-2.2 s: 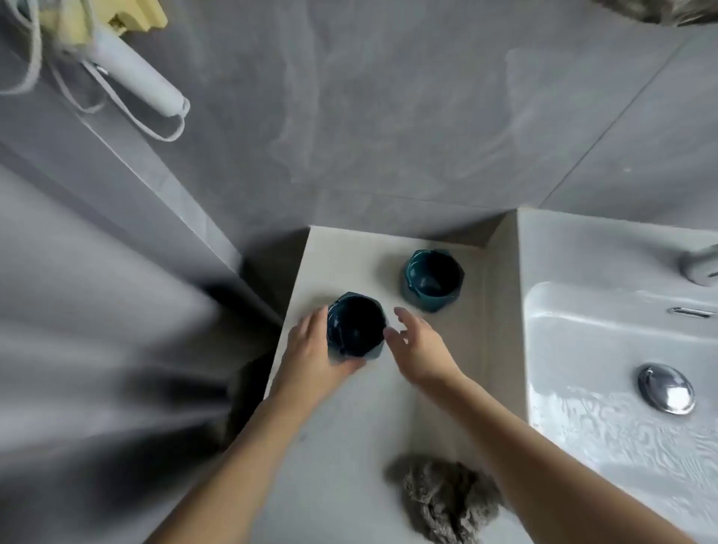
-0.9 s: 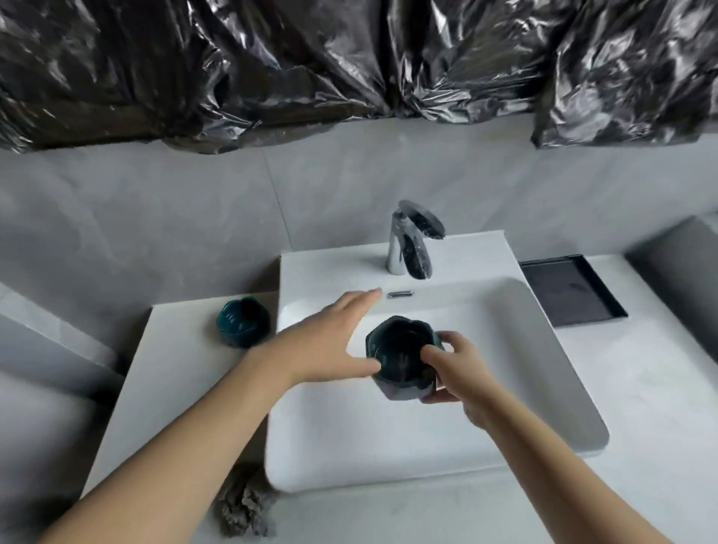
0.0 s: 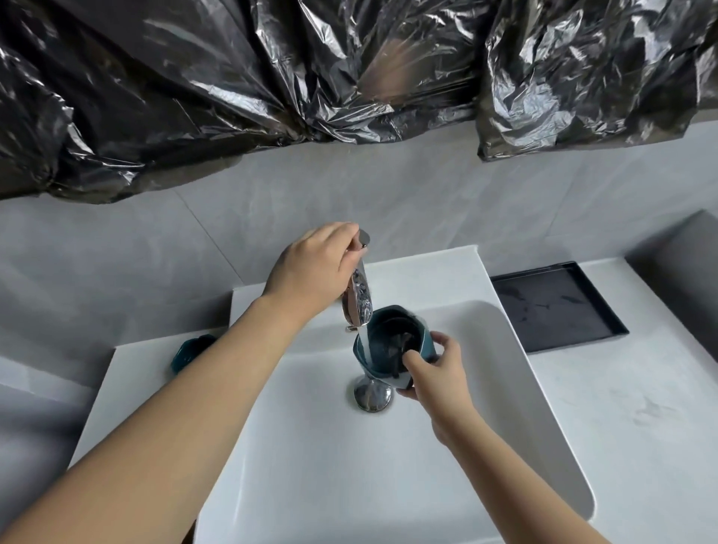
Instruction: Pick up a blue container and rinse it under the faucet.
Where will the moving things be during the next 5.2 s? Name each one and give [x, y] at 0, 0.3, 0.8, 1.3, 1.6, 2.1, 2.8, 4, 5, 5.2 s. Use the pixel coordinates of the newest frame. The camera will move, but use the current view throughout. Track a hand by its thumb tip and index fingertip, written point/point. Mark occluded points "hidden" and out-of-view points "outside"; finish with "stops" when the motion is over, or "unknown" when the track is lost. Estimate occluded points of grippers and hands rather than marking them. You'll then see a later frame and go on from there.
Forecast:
dark teal hexagonal container: [394, 345] [390, 339] [364, 348] [384, 392] [402, 365] [386, 354] [380, 363] [370, 370] [366, 366] [364, 363]
left hand: [358, 247]/[351, 241] [352, 316]/[360, 313] [338, 331]/[352, 319] [355, 374]/[366, 378] [373, 362]/[384, 364] [372, 342]/[370, 347] [365, 377]/[365, 341] [367, 375]/[360, 333] [356, 356]/[356, 356] [353, 350]/[345, 354]
right hand: [407, 353]/[423, 334] [404, 351]/[421, 330] [379, 361]/[390, 356] [412, 394]/[419, 393] [424, 371]/[430, 354] [400, 386]/[405, 362] [386, 395]/[397, 354] [378, 376]/[379, 352] [381, 362]/[383, 363] [378, 351]/[385, 372]

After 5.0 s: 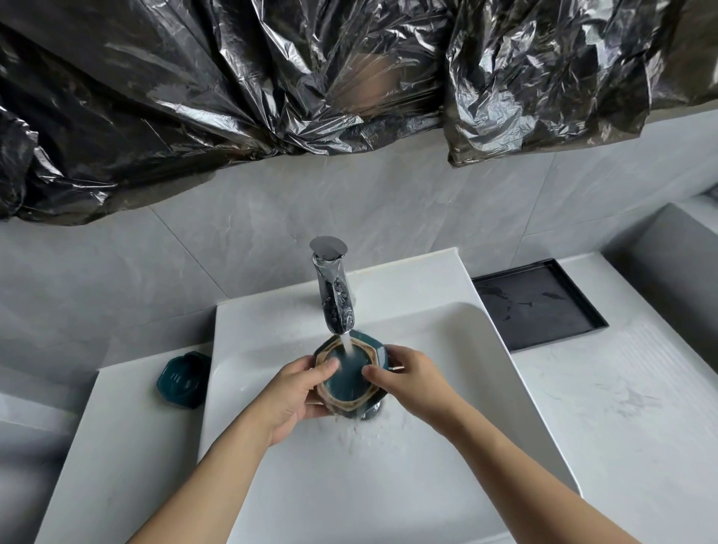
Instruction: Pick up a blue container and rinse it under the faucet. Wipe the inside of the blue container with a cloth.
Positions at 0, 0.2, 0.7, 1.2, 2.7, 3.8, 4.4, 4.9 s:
dark teal hexagonal container: [351, 374] [349, 371] [363, 373] [376, 371] [300, 468] [307, 524] outside [363, 417]
gray-brown cloth: hidden hidden hidden hidden outside outside outside [344, 463]
chrome faucet lever: [328, 248] [328, 248] [333, 246] [337, 261] stops
left hand: [341, 365]/[342, 364] [338, 359]/[331, 363] [323, 282]/[336, 237] [351, 364]/[352, 301] [238, 501]/[241, 467] outside outside/[270, 535] [332, 441]/[337, 435]
right hand: [366, 369]/[368, 370] [362, 358]/[370, 378] [379, 363]/[380, 379] [389, 362]/[392, 380] [324, 471]/[312, 458] [322, 504]/[305, 494] outside/[333, 528] [373, 399]/[348, 387]

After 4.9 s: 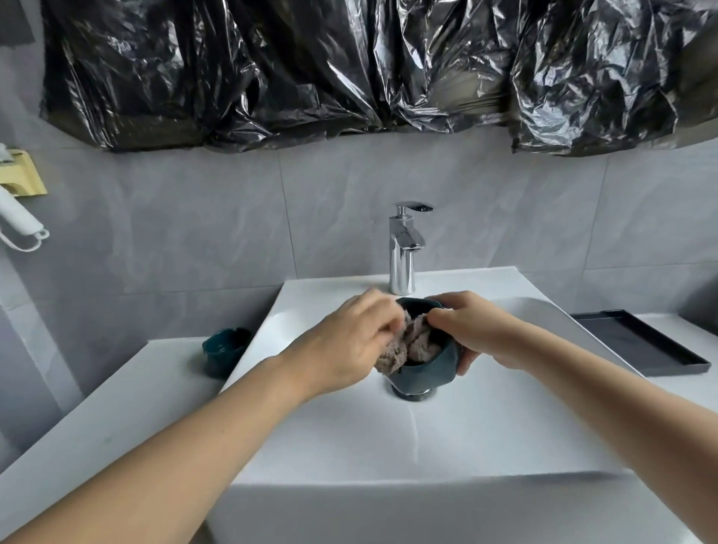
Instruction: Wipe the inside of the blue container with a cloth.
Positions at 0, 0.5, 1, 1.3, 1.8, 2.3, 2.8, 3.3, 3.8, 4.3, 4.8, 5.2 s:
dark teal hexagonal container: [422, 348] [428, 330] [424, 320] [435, 324] [437, 344] [439, 344] [441, 333] [439, 331] [439, 339] [437, 335] [434, 342] [448, 344]
gray-brown cloth: [406, 341] [421, 327] [418, 310] [432, 315] [425, 329] [428, 331] [432, 323] [428, 318] [429, 319] [427, 318] [425, 319] [435, 322]
left hand: [391, 334]/[398, 330] [406, 364]/[404, 351] [402, 358]/[403, 349] [406, 350]/[412, 344] [421, 374]/[422, 366] [414, 370]/[423, 365] [418, 370]/[432, 358] [421, 361]/[432, 354] [432, 365]/[431, 359] [435, 356]/[436, 354] [442, 354]/[436, 351] [431, 366]/[432, 365]
right hand: [436, 318]/[410, 313] [435, 307]/[423, 307] [448, 284]/[433, 279] [445, 326]/[452, 299] [449, 332]/[442, 311] [442, 336]/[443, 316] [445, 319]/[449, 305] [439, 321]/[441, 304] [439, 332]/[442, 312] [444, 324]/[445, 308] [439, 329]/[441, 315] [450, 341]/[441, 309]

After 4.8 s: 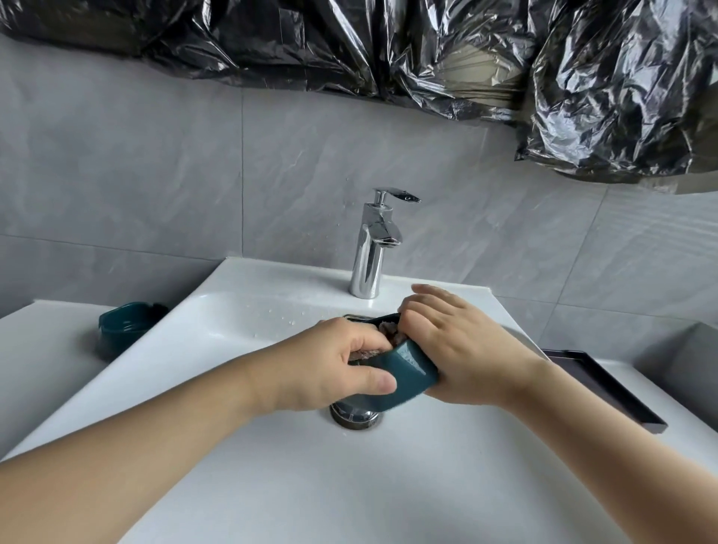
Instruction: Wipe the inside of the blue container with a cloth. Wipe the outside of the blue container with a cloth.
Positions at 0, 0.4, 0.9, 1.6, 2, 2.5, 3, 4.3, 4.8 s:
dark teal hexagonal container: [392, 365] [409, 371] [403, 369] [396, 364] [363, 366] [362, 357] [356, 332] outside outside
gray-brown cloth: [387, 335] [400, 343] [389, 343] [367, 341] [341, 344] [327, 338] [333, 246] hidden outside
left hand: [401, 385]/[392, 376] [383, 397]/[386, 399] [395, 395]/[400, 388] [369, 376]/[392, 370] [343, 375]/[349, 377] [363, 348]/[371, 355] [311, 220]/[307, 231] unknown
right hand: [401, 348]/[406, 331] [411, 365]/[408, 324] [407, 352]/[404, 327] [410, 357]/[403, 322] [389, 355]/[367, 332] [379, 361]/[369, 323] [392, 341]/[393, 303] outside outside

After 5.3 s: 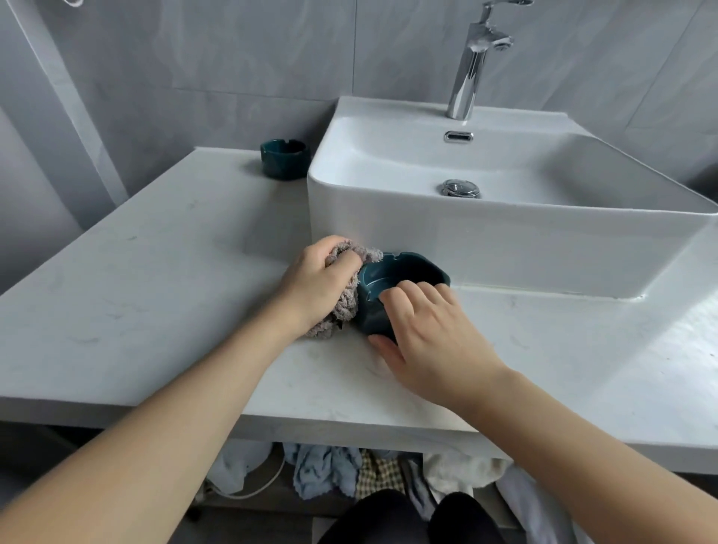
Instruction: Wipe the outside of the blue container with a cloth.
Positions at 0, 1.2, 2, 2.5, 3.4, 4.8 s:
dark teal hexagonal container: [398, 292] [372, 296] [350, 287] [332, 291] [331, 290] [252, 244]
gray-brown cloth: [342, 289] [330, 326] [300, 312] [286, 319] [298, 352] [222, 289]
left hand: [360, 255]/[367, 253] [331, 323]/[328, 325] [311, 297]/[301, 289] [300, 300]/[289, 297] [321, 334]/[312, 333] [232, 273]/[227, 275]
right hand: [376, 336]/[393, 317] [382, 305]/[398, 318] [338, 313]/[353, 320] [344, 301]/[358, 306] [339, 315]/[350, 320] [263, 253]/[257, 251]

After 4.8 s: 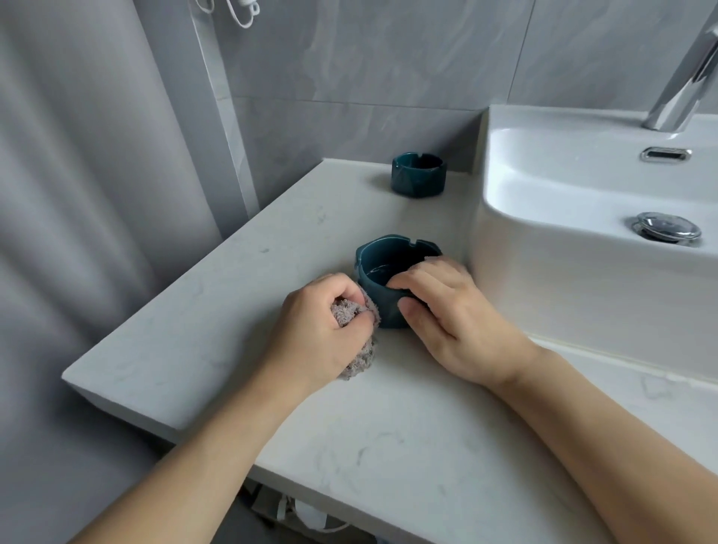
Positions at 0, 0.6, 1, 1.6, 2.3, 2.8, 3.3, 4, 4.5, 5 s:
dark teal hexagonal container: [395, 279] [376, 276] [377, 272] [374, 272] [368, 273] [364, 270] [364, 270] [363, 266] [367, 269] [369, 268]
gray-brown cloth: [356, 330] [342, 308] [345, 322] [340, 320] [335, 319] [336, 321] [335, 307] [344, 315] stops
left hand: [368, 311]/[365, 314] [353, 291]/[350, 288] [357, 304]/[356, 305] [356, 306]/[357, 308] [349, 308]/[352, 308] [351, 309]/[350, 309] [346, 295]/[350, 292] [355, 311]/[366, 308] stops
right hand: [408, 293]/[398, 287] [394, 287]/[383, 275] [407, 285]/[381, 266] [398, 287]/[380, 279] [394, 290]/[375, 274] [407, 285]/[378, 268] [395, 281]/[373, 276] [418, 286]/[384, 264] [411, 281]/[385, 267] [406, 282]/[384, 274]

